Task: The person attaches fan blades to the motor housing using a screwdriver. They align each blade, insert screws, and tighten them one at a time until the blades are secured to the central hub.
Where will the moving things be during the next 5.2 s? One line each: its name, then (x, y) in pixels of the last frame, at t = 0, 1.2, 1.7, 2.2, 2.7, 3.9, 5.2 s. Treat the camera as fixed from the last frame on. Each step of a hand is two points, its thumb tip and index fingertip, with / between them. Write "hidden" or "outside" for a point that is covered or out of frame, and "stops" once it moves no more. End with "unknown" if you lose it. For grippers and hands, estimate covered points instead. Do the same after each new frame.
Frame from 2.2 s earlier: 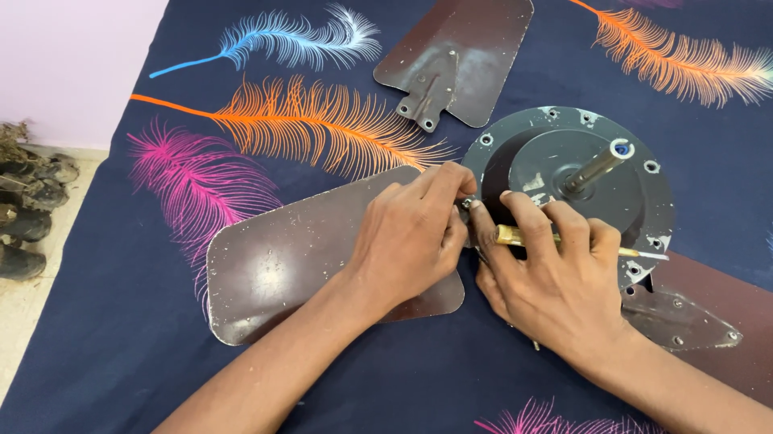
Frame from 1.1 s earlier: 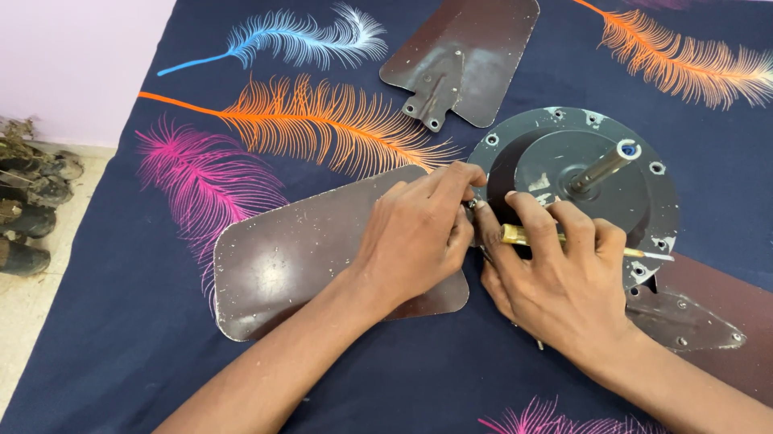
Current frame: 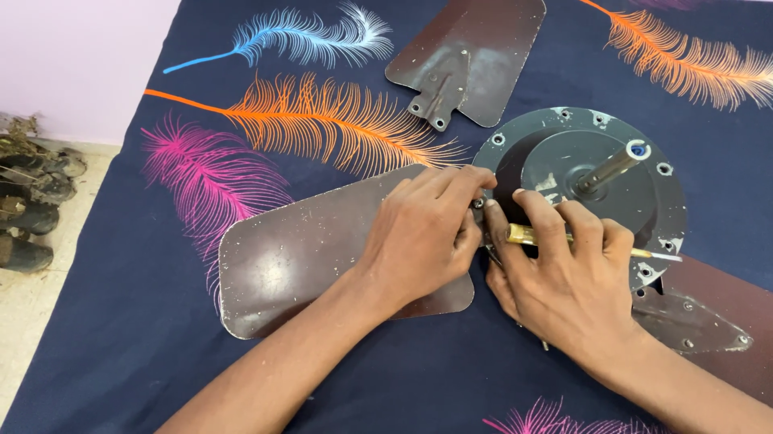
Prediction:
yellow-handled screwdriver: (570, 241) (538, 177) (519, 169) (524, 162) (525, 159) (510, 169) (507, 157)
left hand: (467, 211)/(486, 180) (467, 213)/(476, 195) (467, 213)/(473, 195) (468, 212)/(475, 193) (469, 212)/(477, 191) (470, 215)/(477, 193) (484, 196)/(483, 185)
right hand: (497, 255)/(490, 204) (537, 164)/(543, 117) (507, 161)/(534, 112) (498, 153)/(535, 95) (496, 153)/(545, 97) (502, 170)/(518, 113) (495, 152)/(512, 98)

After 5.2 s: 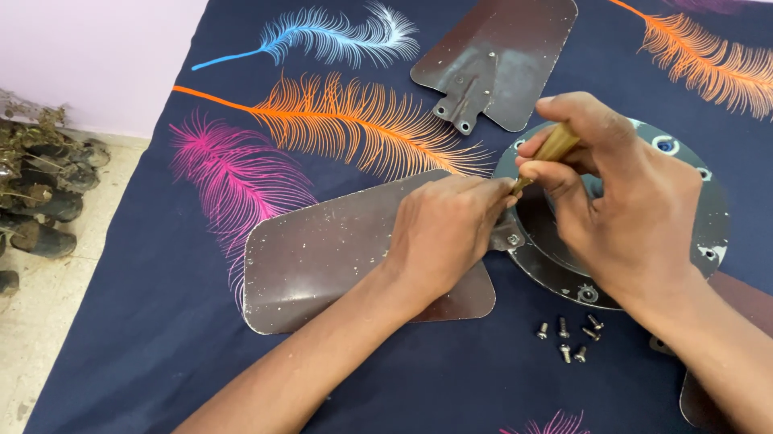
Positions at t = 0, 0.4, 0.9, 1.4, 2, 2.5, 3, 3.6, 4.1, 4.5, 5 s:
yellow-handled screwdriver: (541, 159) (543, 158) (540, 160) (545, 159) (616, 166) (726, 283) outside outside stops
left hand: (511, 199)/(510, 188) (519, 201)/(514, 190) (513, 202)/(509, 194) (515, 202)/(513, 188) (507, 214)/(529, 180) (530, 239)/(545, 212) (643, 306)/(660, 285) (600, 246)/(652, 228) (640, 291)/(667, 274) (653, 311)/(668, 276) (650, 297)/(680, 264)
right hand: (528, 155)/(551, 99) (553, 151)/(539, 104) (537, 148)/(540, 104) (542, 146)/(546, 92) (641, 166)/(654, 109) (676, 277)/(677, 245) (714, 316)/(734, 287) (718, 318)/(694, 260) (707, 320)/(689, 265) (715, 313)/(696, 260) (707, 305)/(709, 252)

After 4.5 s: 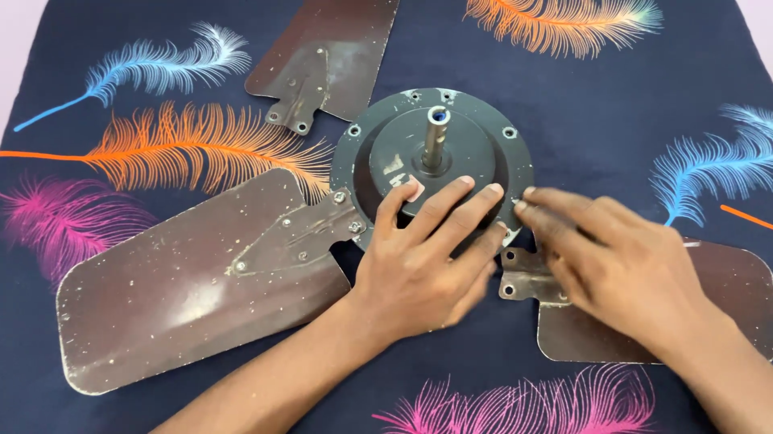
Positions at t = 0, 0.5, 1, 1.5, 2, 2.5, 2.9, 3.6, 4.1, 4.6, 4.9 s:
yellow-handled screwdriver: (604, 247) (606, 249) (630, 247) (630, 249) (632, 255) (647, 261) (570, 270) (590, 230) (575, 225) (593, 270) (606, 301)
brown metal fan blade: (655, 301) (655, 301) (655, 301) (655, 301) (655, 301) (655, 301) (655, 301) (642, 307) (634, 301) (634, 301) (640, 299)
left hand: (487, 265)/(492, 229) (486, 252)/(502, 216) (488, 255)/(492, 243) (486, 254)/(487, 250) (485, 255)/(485, 255) (486, 257)/(488, 255) (488, 257)/(487, 254) (488, 253)/(488, 252) (489, 254)/(507, 219) (491, 249)/(505, 222) (488, 256)/(509, 226)
right hand: (554, 251)/(526, 207) (546, 246)/(538, 197) (560, 265)/(520, 191) (545, 279)/(502, 212) (546, 270)/(514, 199) (549, 250)/(526, 171) (526, 290)/(541, 230) (530, 256)/(558, 192) (521, 247)/(546, 182) (525, 257)/(549, 208) (506, 360)/(480, 325)

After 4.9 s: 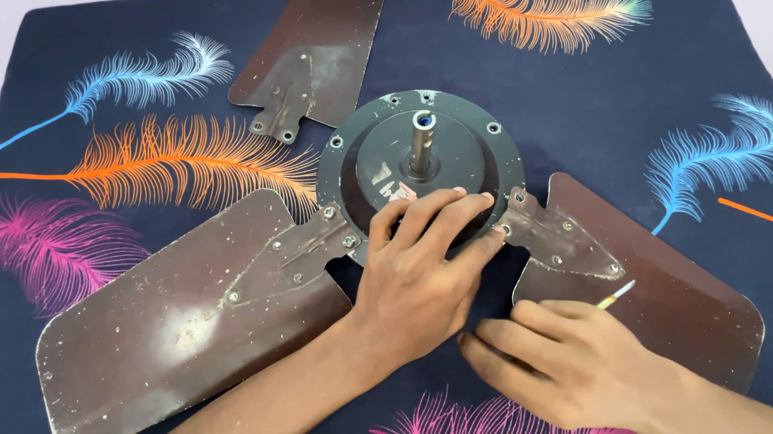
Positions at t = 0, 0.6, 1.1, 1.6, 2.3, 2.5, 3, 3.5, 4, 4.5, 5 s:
yellow-handled screwdriver: (598, 307) (580, 318) (577, 320) (577, 323) (582, 317) (579, 318) (572, 320) (639, 245) (578, 220) (574, 222) (566, 229)
small silver screw: hidden hidden hidden hidden hidden hidden hidden (574, 215) (527, 198) (520, 199) (515, 201)
left hand: (477, 267)/(496, 236) (473, 258)/(496, 236) (471, 256)/(498, 238) (474, 256)/(498, 239) (476, 256)/(499, 239) (478, 256)/(498, 239) (477, 256)/(498, 238) (476, 258)/(503, 231) (495, 274)/(503, 233) (492, 262)/(499, 234) (485, 265)/(489, 247)
right hand: (502, 371)/(473, 338) (482, 369)/(450, 342) (479, 372)/(455, 345) (478, 375)/(444, 344) (488, 371)/(456, 340) (486, 378)/(453, 343) (479, 376)/(451, 349) (581, 232)/(582, 211) (536, 207)/(537, 191) (532, 209)/(536, 197) (533, 214)/(530, 203)

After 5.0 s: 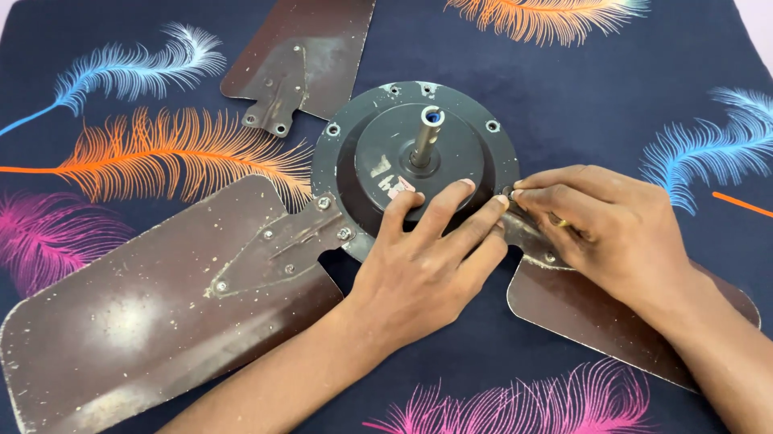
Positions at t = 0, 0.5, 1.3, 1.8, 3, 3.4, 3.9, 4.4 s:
yellow-handled screwdriver: (563, 222) (559, 207) (560, 196) (569, 199) (560, 202) (626, 174) (622, 177) (606, 172)
left hand: (481, 256)/(484, 238) (481, 254)/(483, 237) (482, 253)/(484, 236) (484, 253)/(487, 233) (485, 253)/(485, 237) (490, 245)/(488, 232) (490, 240)/(495, 222) (491, 242)/(495, 224)
right hand: (530, 207)/(527, 195) (528, 203)/(525, 187) (522, 201)/(526, 182) (524, 201)/(526, 182) (522, 203)/(529, 184) (597, 174)/(592, 153) (643, 185)/(680, 148) (652, 178)/(685, 111)

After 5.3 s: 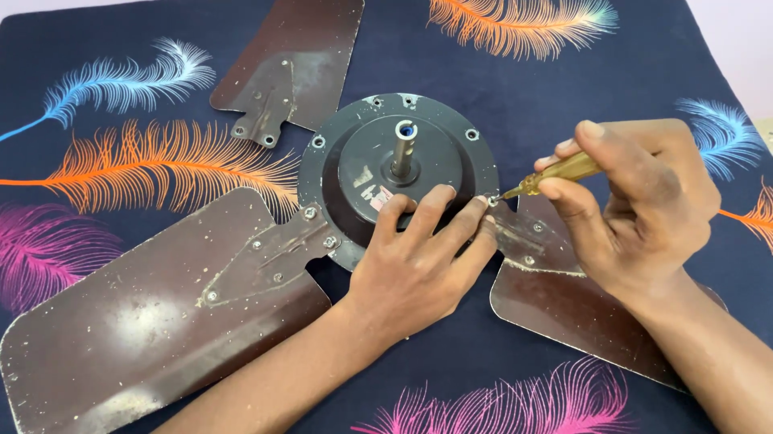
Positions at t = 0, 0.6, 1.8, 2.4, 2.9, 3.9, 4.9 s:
yellow-handled screwdriver: (553, 176) (555, 174) hidden hidden (543, 212) hidden (542, 219)
left hand: (475, 249)/(479, 225) (475, 249)/(479, 226) (480, 246)/(483, 200) (477, 245)/(484, 196) stops
right hand: (552, 175)/(592, 125) (556, 177)/(590, 121) (545, 224)/(509, 196) (539, 220)/(508, 192) (538, 219)/(510, 190) (536, 226)/(510, 197) (535, 225)/(511, 196)

